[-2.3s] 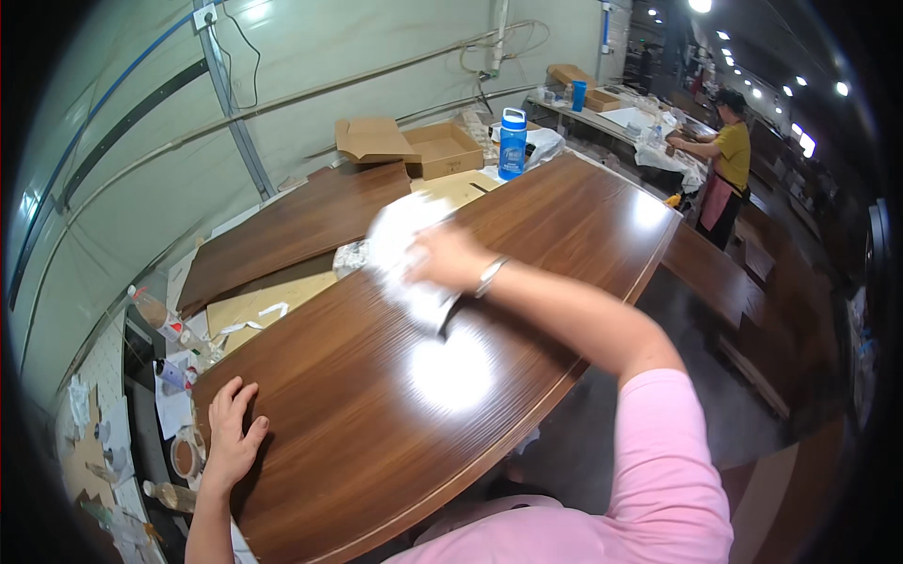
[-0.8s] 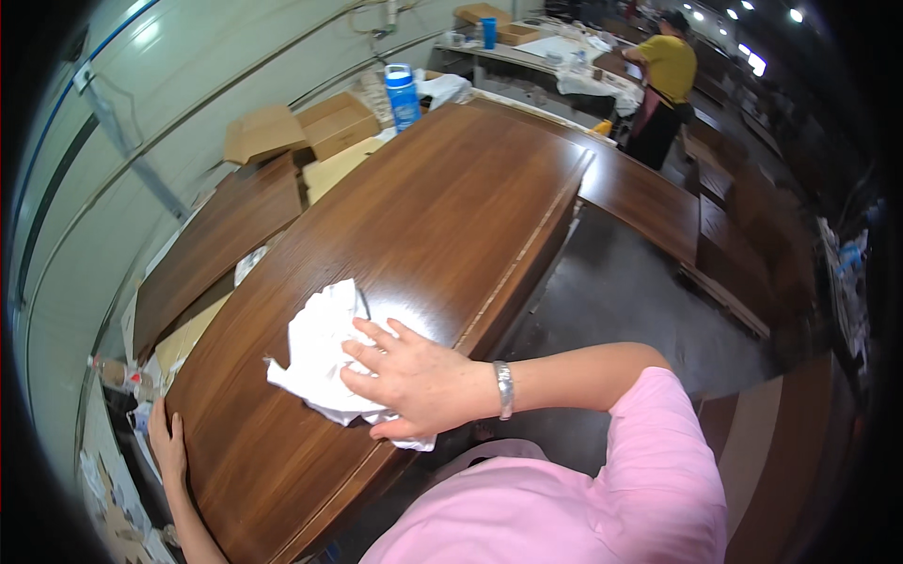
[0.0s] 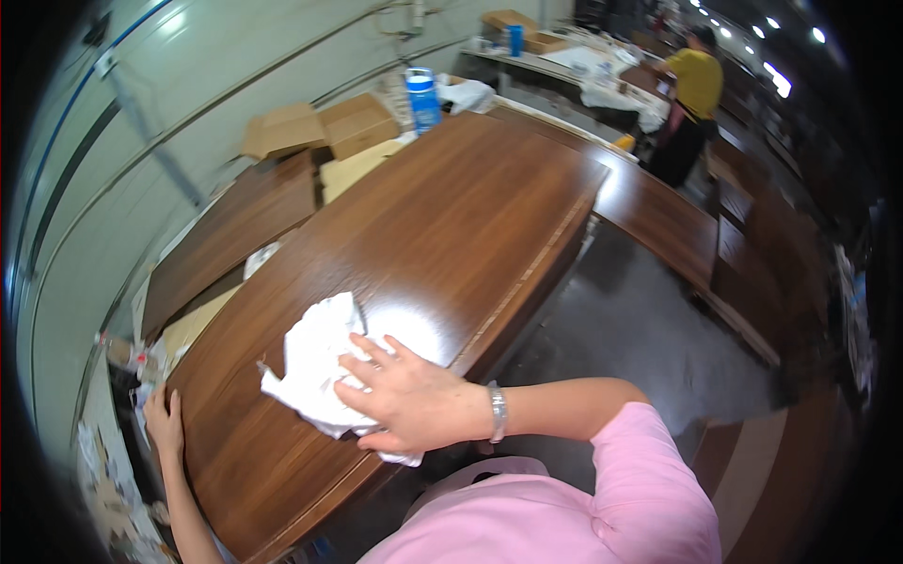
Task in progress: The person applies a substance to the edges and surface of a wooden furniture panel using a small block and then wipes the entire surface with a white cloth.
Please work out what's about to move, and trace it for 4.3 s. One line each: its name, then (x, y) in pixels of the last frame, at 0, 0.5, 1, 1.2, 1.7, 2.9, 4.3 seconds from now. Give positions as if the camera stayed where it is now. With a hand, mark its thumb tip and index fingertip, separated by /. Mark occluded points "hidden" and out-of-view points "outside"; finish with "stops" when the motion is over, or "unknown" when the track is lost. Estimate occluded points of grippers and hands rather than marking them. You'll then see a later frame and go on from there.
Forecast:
white cloth: (330, 369) (343, 373) (344, 338) (349, 334) (270, 412) (192, 482) (209, 503)
small brown block: hidden hidden (220, 524) (228, 520) (168, 489) (167, 384) (197, 354)
left hand: (172, 396)/(161, 387) (149, 422)/(140, 404) (215, 532)/(209, 526) (233, 528)/(225, 522) (172, 500)/(168, 493) (231, 512)/(212, 481) (255, 547)/(237, 519)
right hand: (369, 445)/(341, 392) (375, 426)/(347, 372) (382, 378)/(352, 337) (385, 371)/(354, 333) (286, 422)/(262, 390) (167, 387)/(168, 377) (194, 355)/(203, 350)

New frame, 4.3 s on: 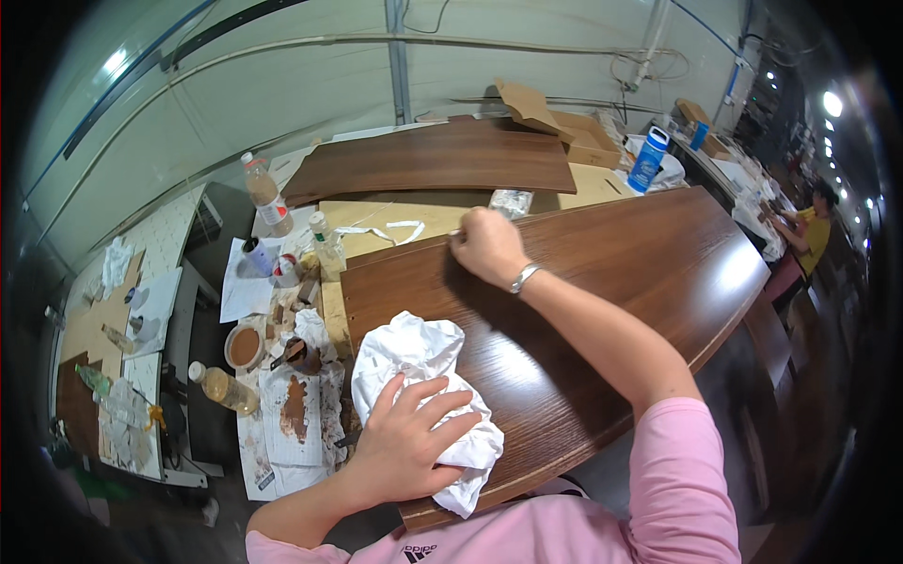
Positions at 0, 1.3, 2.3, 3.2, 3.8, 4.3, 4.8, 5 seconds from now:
white cloth: (420, 395) (552, 296) (530, 334) (473, 362) (478, 355) stops
small brown block: (459, 235) (556, 213) (487, 234) (367, 250) (351, 258) (376, 248) (488, 215) (438, 226)
left hand: (459, 466)/(476, 422) (578, 328)/(575, 297) (572, 373)/(568, 334) (537, 387)/(527, 351) (547, 378)/(531, 345) (545, 378)/(531, 343) (543, 376)/(527, 345) (535, 382)/(521, 349)
right hand: (465, 234)/(475, 236) (563, 210)/(556, 206) (491, 235)/(478, 232) (374, 249)/(359, 245) (363, 261)/(350, 258) (385, 248)/(375, 243) (497, 219)/(487, 217) (443, 226)/(437, 221)

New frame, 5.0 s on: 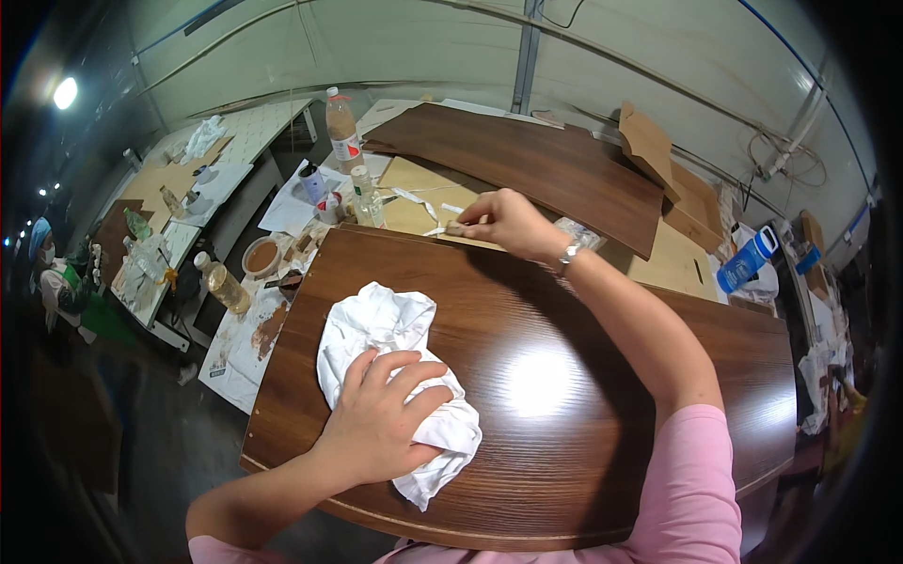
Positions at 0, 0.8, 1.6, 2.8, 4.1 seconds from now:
white cloth: (395, 378) hidden (392, 378) (373, 368) (357, 351)
small brown block: (456, 228) (434, 223) (534, 241) (662, 281) (795, 331)
right hand: (458, 231)/(459, 223) (431, 227)/(449, 225) (525, 243)/(530, 235) (669, 288)/(674, 289) (794, 334)/(795, 339)

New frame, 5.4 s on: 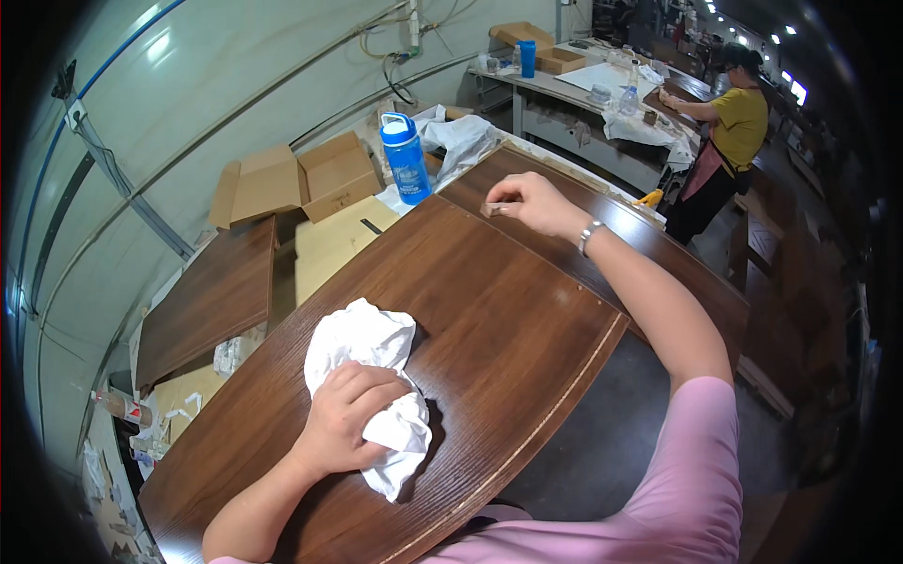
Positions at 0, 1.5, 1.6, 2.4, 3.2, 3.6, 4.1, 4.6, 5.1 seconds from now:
white cloth: (370, 384) (367, 381) (370, 381) (370, 381) (388, 388) (383, 393) (380, 390) (378, 395) (518, 293)
small brown block: (492, 209) (524, 237) (526, 237) (705, 312) (502, 248) (465, 227) (426, 188) (522, 255) (654, 239)
left hand: (394, 436)/(403, 390) (396, 432)/(405, 387) (395, 431)/(405, 387) (399, 403)/(411, 365) (434, 416)/(412, 377) (432, 419)/(408, 384) (430, 416)/(404, 382) (424, 421)/(398, 385) (544, 347)/(550, 285)
right hand: (497, 208)/(490, 203) (541, 243)/(529, 232) (538, 241)/(526, 229) (707, 323)/(704, 308) (512, 250)/(492, 241) (471, 230)/(456, 219) (426, 191)/(419, 183) (528, 263)/(510, 252) (652, 248)/(641, 228)

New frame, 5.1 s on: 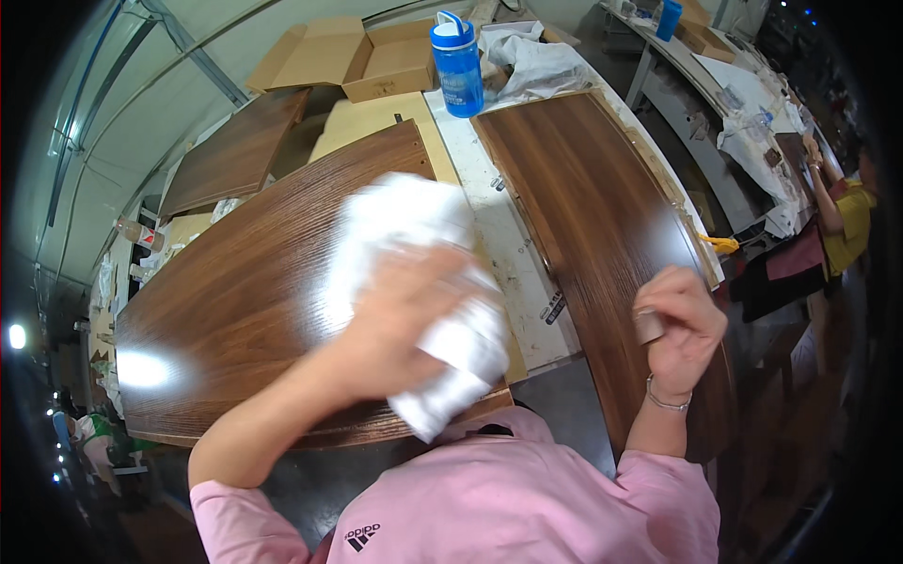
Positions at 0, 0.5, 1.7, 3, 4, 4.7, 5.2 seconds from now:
white cloth: (416, 289) (452, 247) (356, 109) (210, 290) stops
small brown block: (649, 324) (456, 476) (448, 441) (421, 434) (159, 427) hidden hidden
left hand: (435, 357)/(478, 294) (477, 298)/(499, 248) (347, 108)/(347, 80) (363, 459)/(323, 420) (164, 435)/(163, 434) (166, 396)/(162, 395) (109, 410)/(106, 397)
right hand: (642, 331)/(640, 300) (469, 472)/(434, 465) (448, 450)/(419, 422) (416, 452)/(415, 405) (211, 425)/(201, 389) (207, 439)/(205, 401) (202, 437)/(198, 404)

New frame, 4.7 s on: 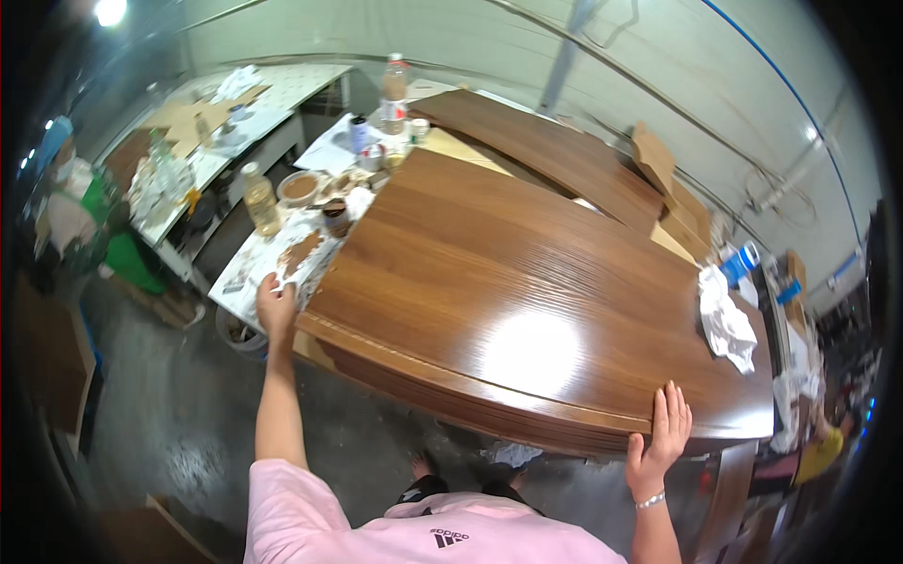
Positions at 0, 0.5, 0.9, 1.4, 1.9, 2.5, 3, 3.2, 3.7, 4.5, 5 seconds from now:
white cloth: (725, 321) (725, 321) (725, 321) (725, 321) (725, 321) (725, 321) (725, 321) (725, 321) (693, 278) (724, 281) (720, 284)
left hand: (288, 283)/(273, 274) (378, 261)/(419, 241) outside (657, 561)/(703, 547) (664, 528)/(715, 509) (673, 505)/(725, 481) (692, 414)/(741, 378) (700, 359)/(728, 322) (703, 303)/(710, 287) (728, 301)/(735, 306) (728, 304)/(717, 293)
right hand: (636, 429)/(665, 390) (629, 426)/(658, 389) (621, 419)/(650, 385) (624, 422)/(653, 388) (627, 424)/(653, 390) (625, 424)/(651, 388) (612, 433)/(646, 397) (682, 439)/(700, 419) (723, 425)/(727, 403) (724, 429)/(721, 410) (724, 429)/(721, 409)

